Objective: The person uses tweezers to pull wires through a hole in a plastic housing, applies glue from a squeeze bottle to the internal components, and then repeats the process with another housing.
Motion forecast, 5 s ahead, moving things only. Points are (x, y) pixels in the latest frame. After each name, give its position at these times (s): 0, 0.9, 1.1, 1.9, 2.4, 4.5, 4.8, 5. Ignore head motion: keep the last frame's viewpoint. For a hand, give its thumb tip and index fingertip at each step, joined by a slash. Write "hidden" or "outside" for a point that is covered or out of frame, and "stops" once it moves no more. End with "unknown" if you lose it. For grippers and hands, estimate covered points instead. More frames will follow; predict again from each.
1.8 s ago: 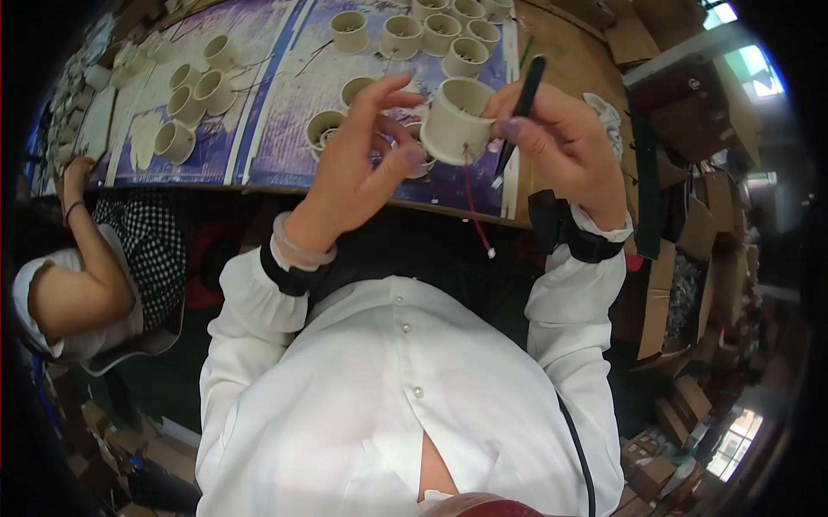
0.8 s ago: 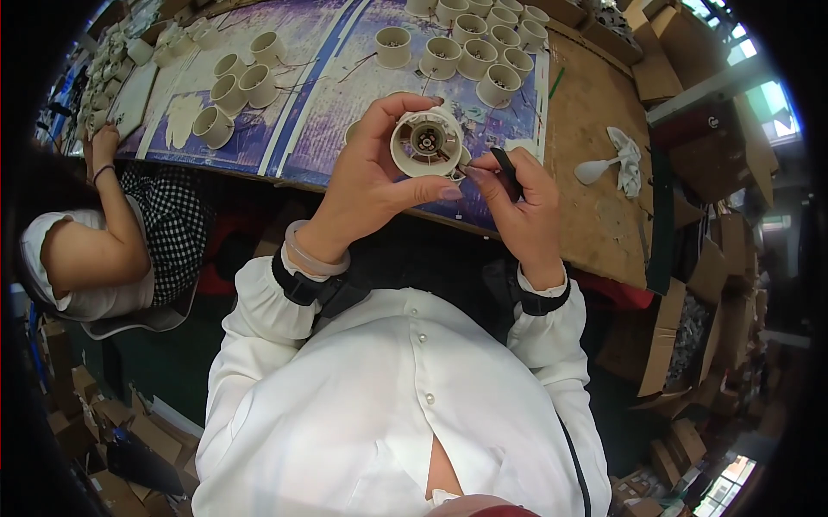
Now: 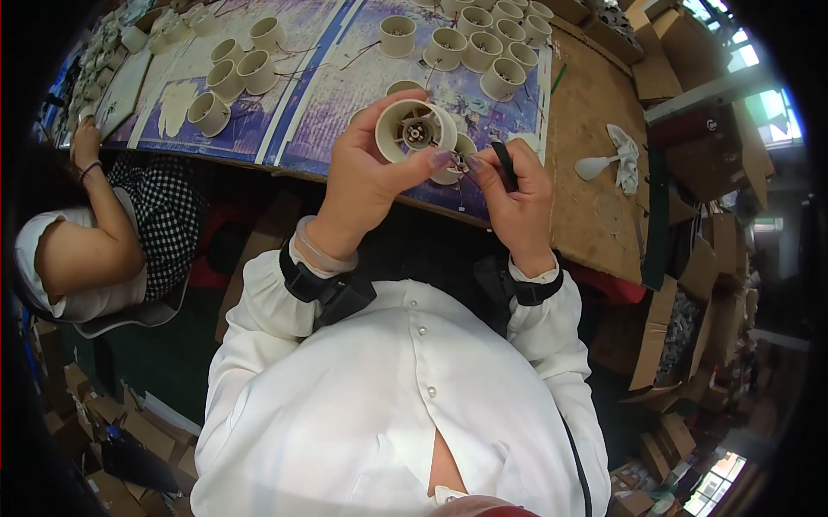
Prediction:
cream plastic housing with wires: (415, 133) (414, 131) (412, 131) (420, 149) (430, 151) stops
black tweezers: (503, 164) (476, 148) (477, 152) (565, 145) (582, 165) (488, 171) (504, 163) (500, 157)
left hand: (442, 152)/(423, 101) (434, 132)/(429, 105) (426, 124)/(426, 101) (439, 175)/(425, 117) (444, 178)/(432, 121) stops
right hand: (472, 162)/(479, 162) (466, 152)/(474, 139) (463, 153)/(471, 144) (559, 134)/(540, 120) (559, 165)/(565, 149) (454, 163)/(463, 155) (463, 159)/(477, 150) (465, 159)/(475, 148)

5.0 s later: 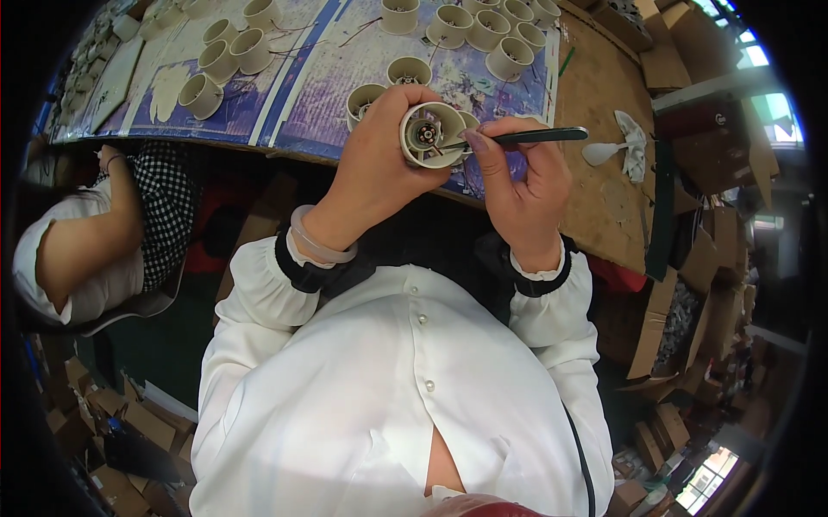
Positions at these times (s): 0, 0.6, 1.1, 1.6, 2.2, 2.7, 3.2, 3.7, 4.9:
cream plastic housing with wires: (432, 134) (436, 133) (439, 129) (437, 124) (434, 127) (395, 125) (363, 110) (347, 102) (347, 86)
black tweezers: (512, 138) (523, 133) (525, 136) (524, 125) (511, 129) (542, 124) (530, 130) stops
white glue squeeze bottle: (599, 153) (599, 153) (599, 153) (599, 153) (599, 153) (599, 153) (599, 153) (569, 134) (509, 147)
left hand: (448, 157)/(435, 102) (456, 158)/(438, 100) (454, 151)/(441, 94) (457, 152)/(439, 92) (450, 152)/(434, 95) (424, 153)/(411, 101) (396, 131)/(379, 82) (387, 122)/(362, 77) (380, 120)/(352, 67)
right hand: (473, 138)/(484, 127) (479, 133)/(491, 124) (477, 135)/(492, 125) (476, 127)/(491, 117) (469, 128)/(483, 119) (545, 147)/(553, 134) (599, 166)/(620, 166) (561, 142)/(573, 129) (514, 147)/(504, 136)

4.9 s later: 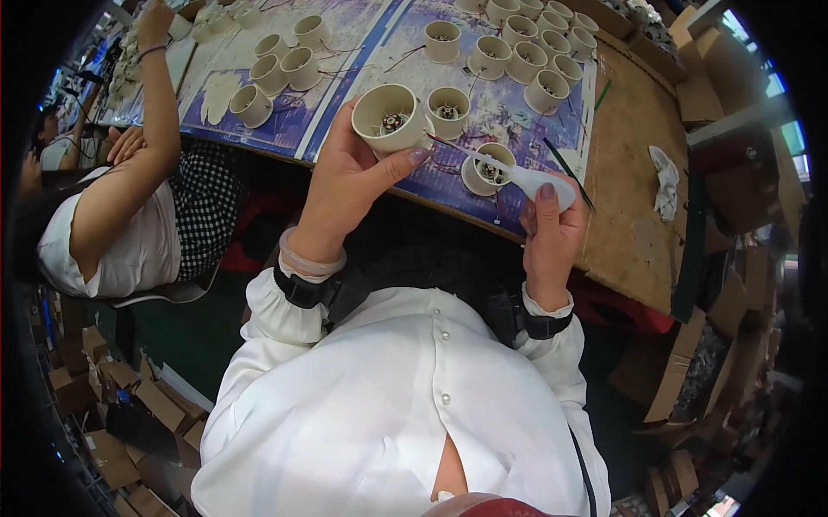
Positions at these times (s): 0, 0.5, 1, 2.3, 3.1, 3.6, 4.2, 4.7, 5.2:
cream plastic housing with wires: (391, 120) (405, 136) (416, 150) hidden (432, 168) (432, 170) (430, 171) (434, 173) (377, 149)
white glue squeeze bottle: (541, 186) (545, 194) (549, 204) (563, 225) (570, 234) (571, 236) (574, 237) (578, 238) (616, 220)
left hand: (419, 154)/(396, 102) (431, 172)/(403, 108) (439, 181)/(414, 123) unknown
right hand: (546, 186)/(538, 175) (545, 192)/(549, 180) (541, 209)/(557, 194) (539, 237)/(575, 214) (547, 247)/(584, 217) (547, 247)/(584, 220) (547, 249)/(586, 221) (552, 248)/(587, 221) (611, 231)/(624, 209)

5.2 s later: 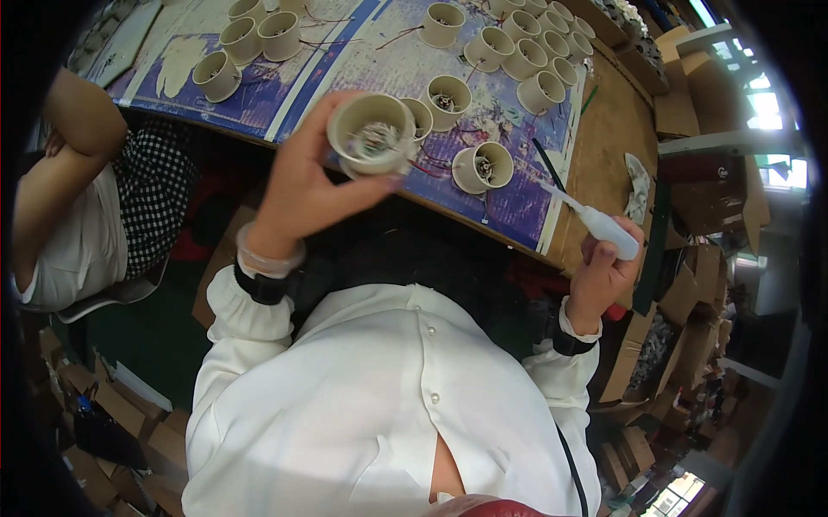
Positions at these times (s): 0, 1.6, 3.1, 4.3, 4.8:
cream plastic housing with wires: (373, 136) (292, 75) stops
cream plastic housing with wires: (418, 119) (400, 128) (407, 142) stops
white glue squeeze bottle: (605, 230) (552, 214) (549, 216) (543, 231) (543, 231)
left hand: (391, 182)/(379, 105) (420, 179)/(390, 92) (426, 182)/(402, 113) stops
right hand: (603, 241)/(611, 219) (550, 221)/(555, 202) (532, 226)/(556, 203) (517, 238)/(555, 219) (518, 238)/(554, 219)

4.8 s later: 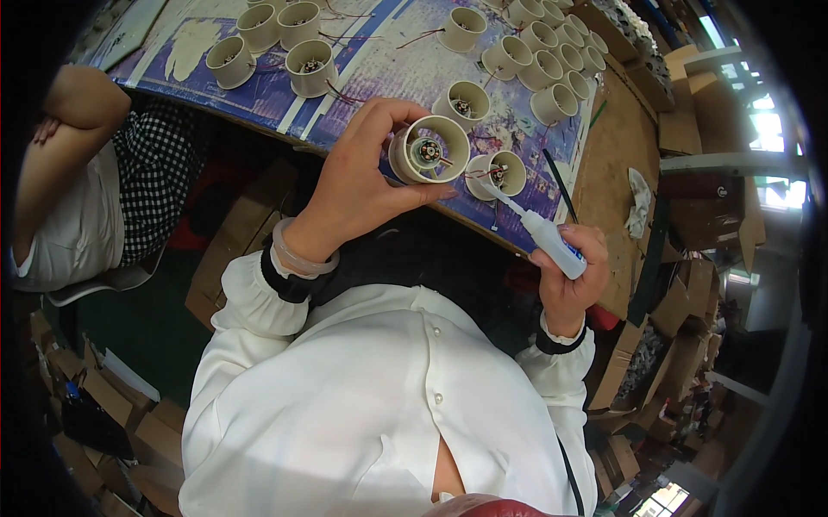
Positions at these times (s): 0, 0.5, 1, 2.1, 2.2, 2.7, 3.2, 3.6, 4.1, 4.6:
cream plastic housing with wires: (430, 150) (431, 153) (432, 153) (353, 96) stops
cream plastic housing with wires: (464, 103) (464, 103) (464, 103) (464, 103) (464, 103) (449, 103) (448, 112) (455, 121) (460, 131) (454, 131)
white glue squeeze bottle: (552, 243) (554, 245) (555, 246) (601, 232) (596, 235) (580, 222) (571, 219) (568, 218) (567, 220) (564, 228)
left hand: (442, 189)/(426, 121) (443, 190)/(429, 123) (443, 189)/(428, 123) (451, 122)/(461, 62) (457, 126)/(469, 69) (460, 143)/(451, 70) (458, 158)/(445, 76) (470, 167)/(452, 84) (479, 172)/(457, 98) (473, 170)/(451, 100)
right hand: (527, 248)/(564, 232) (528, 250)/(566, 234) (528, 250)/(568, 234) (606, 241)/(600, 221) (603, 242)/(595, 221) (586, 229)/(585, 209) (568, 225)/(574, 207) (565, 225)/(573, 206) (563, 227)/(572, 208) (548, 231)/(576, 217)

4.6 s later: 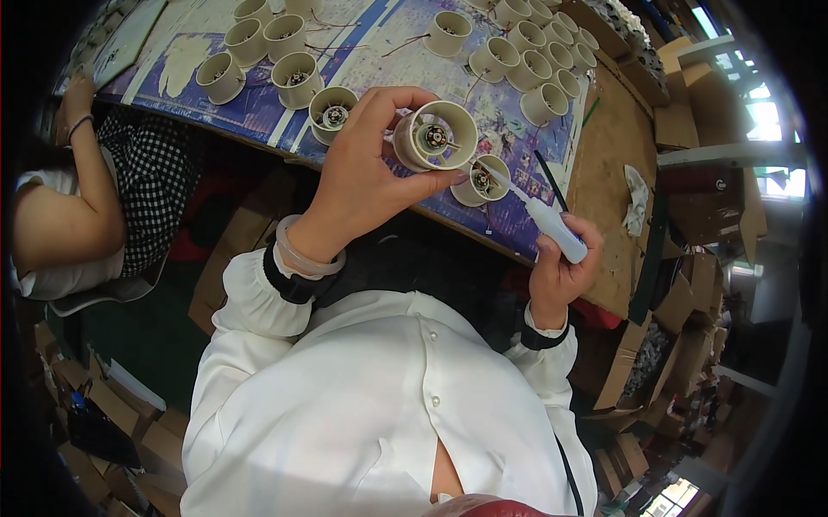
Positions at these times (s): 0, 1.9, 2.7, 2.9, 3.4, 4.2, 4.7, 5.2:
cream plastic housing with wires: (436, 137) hidden (427, 136) (413, 118) (393, 84) stops
cream plastic housing with wires: (484, 181) (484, 181) (484, 181) (484, 181) (484, 181) (462, 136) (465, 141) (467, 150)
white glue squeeze bottle: (555, 229) (553, 238) (566, 229) (593, 230) (604, 243) (566, 243) stops
right hand: (538, 233)/(566, 218) (526, 241)/(566, 227) (542, 232)/(580, 218) (586, 236)/(598, 221) (606, 252)/(607, 230) (557, 250)/(573, 234) (550, 249)/(570, 234) (546, 248)/(568, 234)

